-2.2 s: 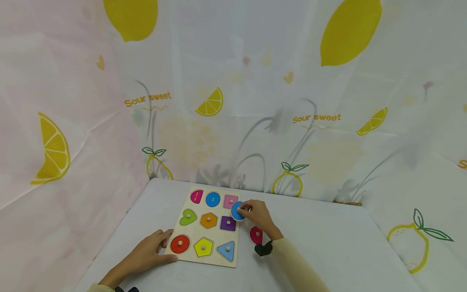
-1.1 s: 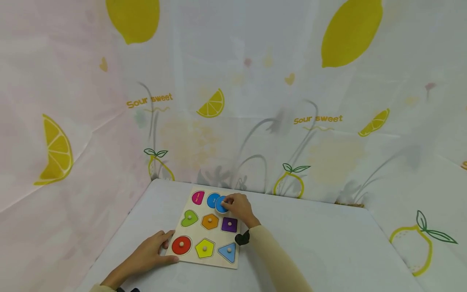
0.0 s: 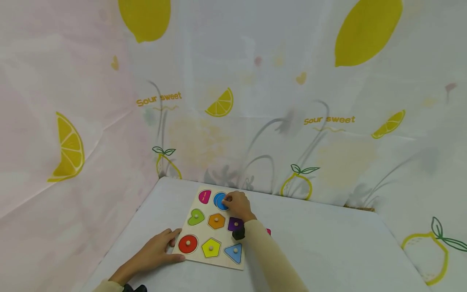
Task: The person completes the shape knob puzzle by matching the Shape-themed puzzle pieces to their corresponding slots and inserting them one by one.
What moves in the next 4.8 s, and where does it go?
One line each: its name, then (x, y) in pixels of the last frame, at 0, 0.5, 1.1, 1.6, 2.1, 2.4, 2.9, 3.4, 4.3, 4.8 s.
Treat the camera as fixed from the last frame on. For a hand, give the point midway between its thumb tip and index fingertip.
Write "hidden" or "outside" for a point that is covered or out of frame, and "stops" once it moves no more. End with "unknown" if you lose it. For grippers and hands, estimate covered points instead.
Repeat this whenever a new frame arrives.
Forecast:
right hand: (219, 202) (217, 200) (216, 199) (216, 199) (216, 199) (224, 203) (245, 218) (259, 235) (261, 239) (262, 237)

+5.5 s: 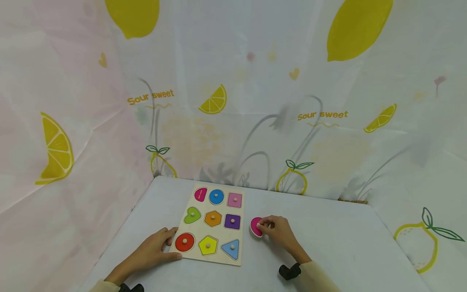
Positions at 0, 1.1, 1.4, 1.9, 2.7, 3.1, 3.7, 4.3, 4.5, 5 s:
magenta semicircle puzzle piece: (258, 226) (250, 219) (246, 216) (237, 213) (222, 205) (214, 204) (205, 202) (203, 200) stops
right hand: (254, 228) (246, 220) (242, 217) (233, 214) (219, 206) (210, 204) (201, 203) (197, 201) stops

